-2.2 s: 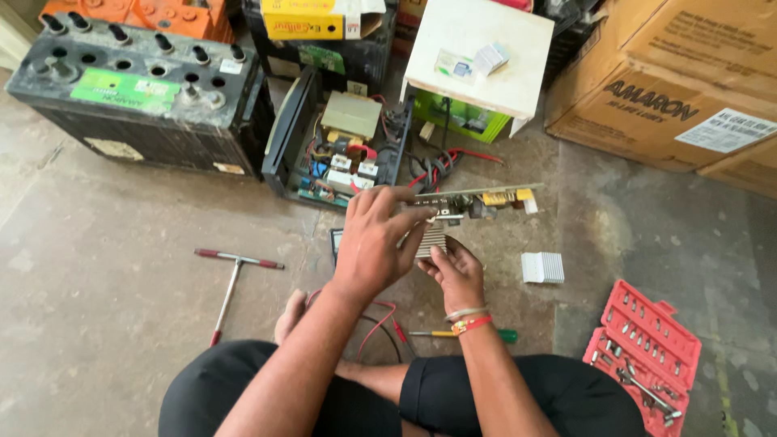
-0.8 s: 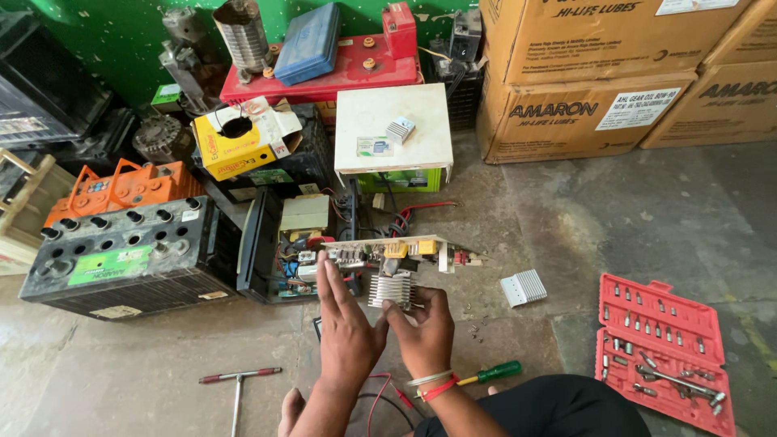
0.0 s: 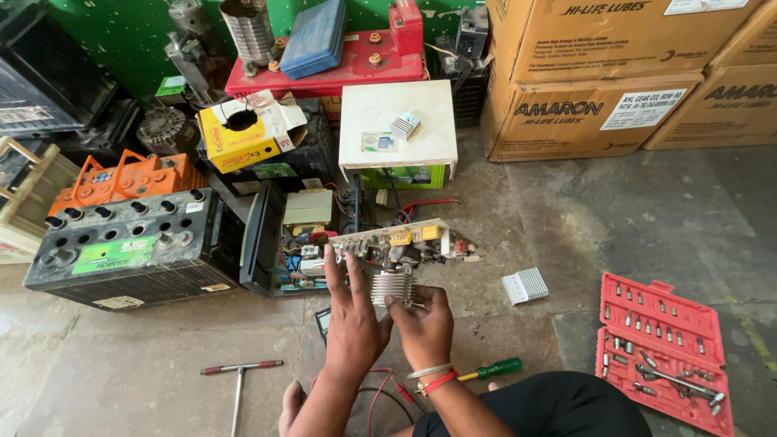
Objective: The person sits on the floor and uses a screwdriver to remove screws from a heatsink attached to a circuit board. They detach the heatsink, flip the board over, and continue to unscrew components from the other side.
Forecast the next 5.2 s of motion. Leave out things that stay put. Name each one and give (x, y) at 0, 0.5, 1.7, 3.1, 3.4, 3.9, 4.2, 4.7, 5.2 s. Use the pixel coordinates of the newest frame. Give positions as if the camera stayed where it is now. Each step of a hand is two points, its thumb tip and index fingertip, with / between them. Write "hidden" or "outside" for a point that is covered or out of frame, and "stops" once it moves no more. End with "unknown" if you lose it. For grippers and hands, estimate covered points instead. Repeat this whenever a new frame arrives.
circuit board with finned heatsink: (391, 252) (402, 248) (384, 257) (368, 265) (365, 263) (348, 253) (309, 240) (309, 262) (332, 274)
green and yellow screwdriver: (471, 375) (471, 375) (471, 375) (471, 375) (471, 375) (471, 375) (462, 381) (443, 336) (367, 356)
small silver T-handle socket wrench: (356, 253) (361, 250) (338, 260) (314, 287) (311, 288) (282, 275) (248, 266) (250, 283) (276, 281)
left hand: (392, 308)/(344, 252) (394, 306)/(336, 248) (351, 274)/(320, 267) (342, 299)/(326, 268) (344, 303)/(339, 271) (331, 278)/(328, 257) (273, 267)/(287, 256) (270, 282)/(286, 268) (296, 282)/(308, 273)
right hand: (392, 300)/(411, 290) (394, 297)/(411, 288) (375, 309)/(390, 299) (365, 328)/(379, 315) (367, 334)/(380, 321) (379, 324)/(381, 316) (477, 380)/(472, 364) (443, 335)/(438, 327) (388, 378)/(371, 346)

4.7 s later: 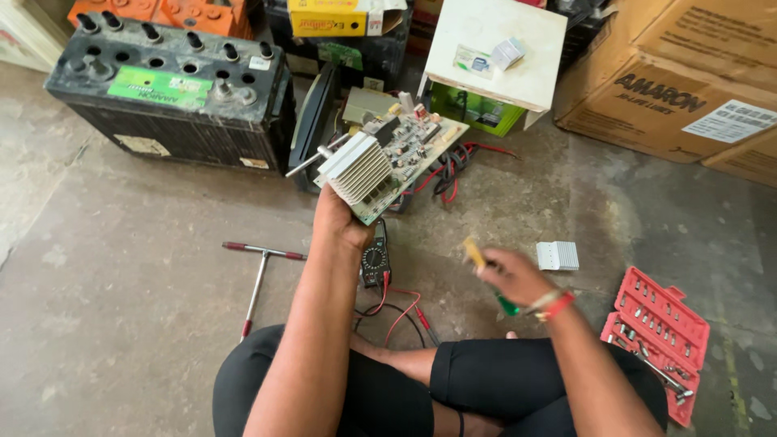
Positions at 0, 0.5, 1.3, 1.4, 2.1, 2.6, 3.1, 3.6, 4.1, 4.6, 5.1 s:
circuit board with finned heatsink: (388, 155) (395, 178) (388, 179) (389, 178) (378, 183) (380, 179) (385, 176) (377, 175) (381, 183) (382, 186) (390, 184)
green and yellow screwdriver: (488, 274) (450, 269) (428, 260) (427, 257) (443, 251) (445, 264) (441, 261) (439, 254) (448, 256) (449, 251) (459, 244)
small silver T-handle socket wrench: (321, 153) (338, 162) (328, 165) (329, 164) (334, 161) (335, 156) (344, 149) (337, 153) (343, 158) (340, 164) hidden
left hand: (343, 160)/(361, 153) (357, 172)/(372, 168) (350, 170)/(363, 166) (350, 168)/(363, 166) (351, 173)/(361, 176) (355, 169)/(363, 169) (368, 165)/(371, 169) (359, 165)/(364, 170) (364, 171)/(369, 174) (358, 174)/(364, 176) (362, 166)/(366, 175)
right hand: (480, 274)/(474, 265) (458, 293)/(440, 259) (444, 291)/(430, 261) (442, 291)/(429, 261) (458, 284)/(453, 247) (470, 274)/(443, 265) (460, 280)/(446, 265) (461, 277)/(453, 258) (461, 276)/(457, 251) (463, 273)/(465, 254) (476, 271)/(474, 255)

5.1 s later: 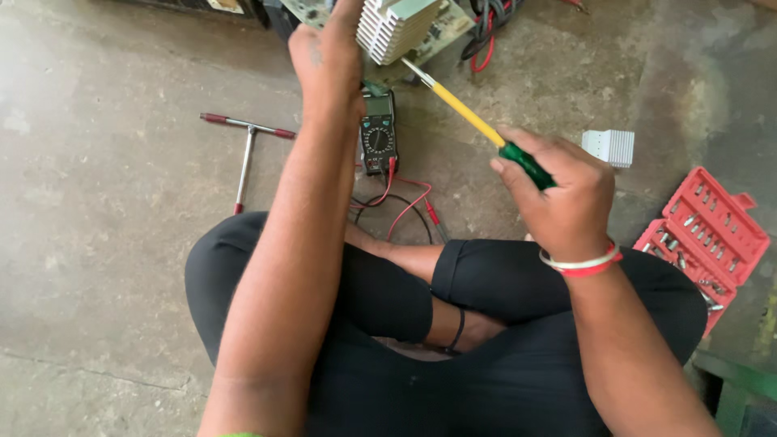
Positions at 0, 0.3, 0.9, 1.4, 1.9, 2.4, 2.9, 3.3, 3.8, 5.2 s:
circuit board with finned heatsink: (395, 30) (409, 29) (404, 34) (400, 28) (436, 58) (453, 103) (453, 101) (508, 117) (510, 152) (513, 177)
green and yellow screwdriver: (483, 127) (480, 143) (482, 132) (483, 135) (503, 143) (543, 129) (571, 146) (605, 145) (545, 141) (550, 122)
small silver T-handle socket wrench: hidden hidden hidden hidden hidden hidden hidden hidden (517, 133) (518, 158)
left hand: outside/(360, 13) outside/(365, 17) (361, 1)/(362, 19) outside/(371, 7) (415, 24)/(417, 60) (423, 51)/(429, 70) (430, 61)/(440, 67) (474, 88)/(483, 95) (507, 161)/(509, 145) (498, 184)/(507, 162)
right hand: (501, 167)/(502, 143) (515, 152)/(487, 159) (514, 154)/(497, 162) (485, 178)/(501, 146) (504, 159)/(506, 153) (547, 139)/(554, 135) (546, 151)/(560, 141) (563, 94)/(573, 112) (514, 156)/(521, 160) (530, 132)/(533, 117)

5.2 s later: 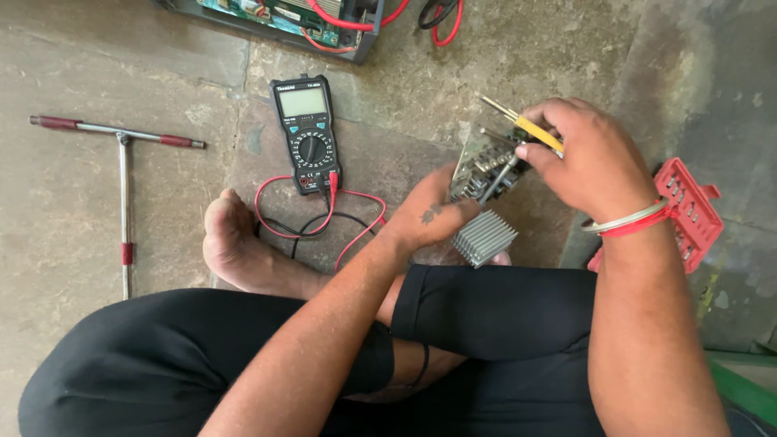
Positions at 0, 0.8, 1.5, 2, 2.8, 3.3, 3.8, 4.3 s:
circuit board with finned heatsink: (492, 194) (486, 192) (497, 167) (485, 67) (537, 66) (549, 70) (546, 95) (522, 103)
green and yellow screwdriver: (549, 140) (559, 172) (653, 157) (558, 161) (580, 158) (597, 161) (585, 164) (554, 170)
small silver T-handle socket wrench: (503, 177) (509, 181) (557, 171) (509, 205) (446, 206) stops
left hand: (475, 205)/(481, 171) (472, 204)/(482, 167) (470, 189)/(481, 150) (454, 120)/(456, 71) (456, 39)/outside (538, 206)/(529, 39) (507, 186)/(490, 131) (487, 171)/(472, 116)
right hand: (522, 150)/(526, 129) (529, 180)/(528, 153) (603, 165)/(604, 142) (535, 190)/(536, 173) (620, 101)/(572, 88) (608, 115)/(583, 117) (588, 122)/(564, 119) (575, 108)/(551, 110)

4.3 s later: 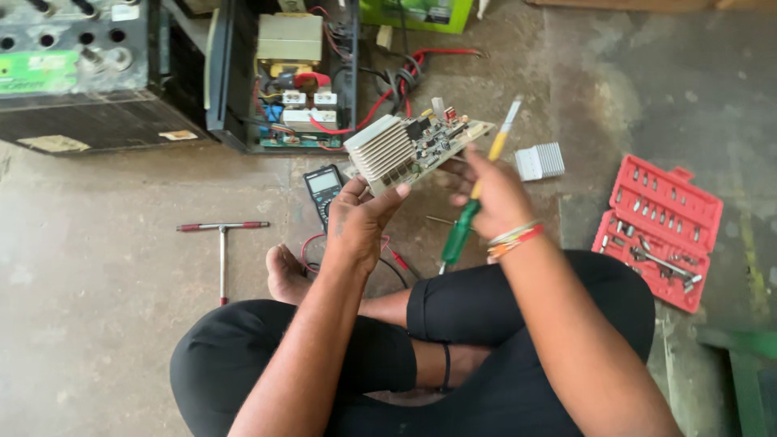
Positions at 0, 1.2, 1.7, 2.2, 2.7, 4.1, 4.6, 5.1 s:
circuit board with finned heatsink: (413, 148) (346, 131) (338, 135) (352, 148) (381, 160) (375, 164) (371, 165) (368, 158)
green and yellow screwdriver: (481, 185) (406, 192) (415, 194) (444, 193) (454, 196) (445, 185) (446, 186) (449, 178)
left hand: (402, 189)/(393, 164) (357, 164)/(345, 148) (362, 169)/(349, 154) (375, 174)/(361, 161) (387, 177)/(382, 166) (411, 194)/(396, 175) (412, 192)/(398, 175) (407, 193)/(389, 175)
right hand: (471, 142)/(461, 148) (411, 208)/(399, 174) (420, 209)/(410, 177) (431, 199)/(450, 190) (437, 207)/(457, 193) (414, 174)/(415, 174) (417, 171)/(415, 169) (417, 168)/(414, 165)

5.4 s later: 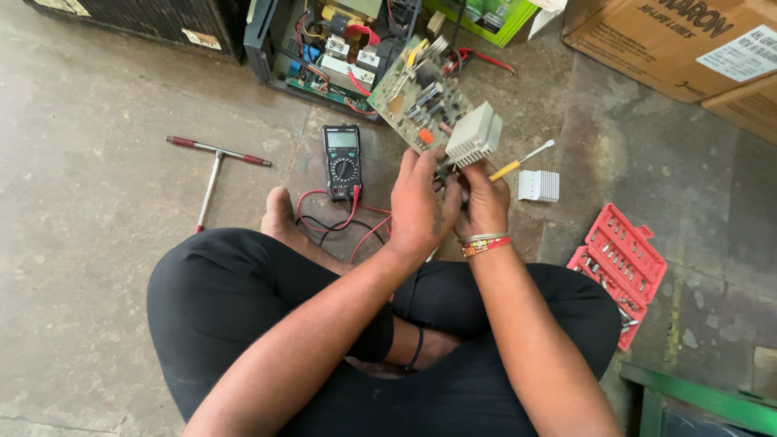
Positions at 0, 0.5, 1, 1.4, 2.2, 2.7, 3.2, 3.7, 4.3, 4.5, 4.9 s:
circuit board with finned heatsink: (431, 107) (421, 119) (420, 121) (421, 121) (418, 121) (425, 110) (433, 100) (425, 105) (426, 104) (423, 107) (427, 126)
green and yellow screwdriver: (495, 176) (494, 175) (499, 170) (496, 171) (494, 171) (496, 169) (496, 170) (492, 171) (496, 171) (491, 170) (511, 180)
left hand: (453, 181)/(444, 149) (452, 172)/(440, 149) (454, 172)/(440, 146) (454, 172)/(439, 147) (452, 171)/(438, 145) (454, 169)/(442, 140) (452, 173)/(446, 141) (453, 169)/(441, 140) (452, 170)/(440, 142) (450, 169)/(438, 142) (427, 153)/(429, 142)
right hand: (466, 157)/(458, 151) (463, 154)/(460, 149) (464, 154)/(463, 147) (464, 152)/(462, 149) (460, 154)/(458, 148) (467, 147)/(463, 143) (467, 147)/(459, 133) (463, 149)/(463, 142) (463, 147)/(461, 139) (460, 149)/(456, 140) (487, 167)/(493, 175)

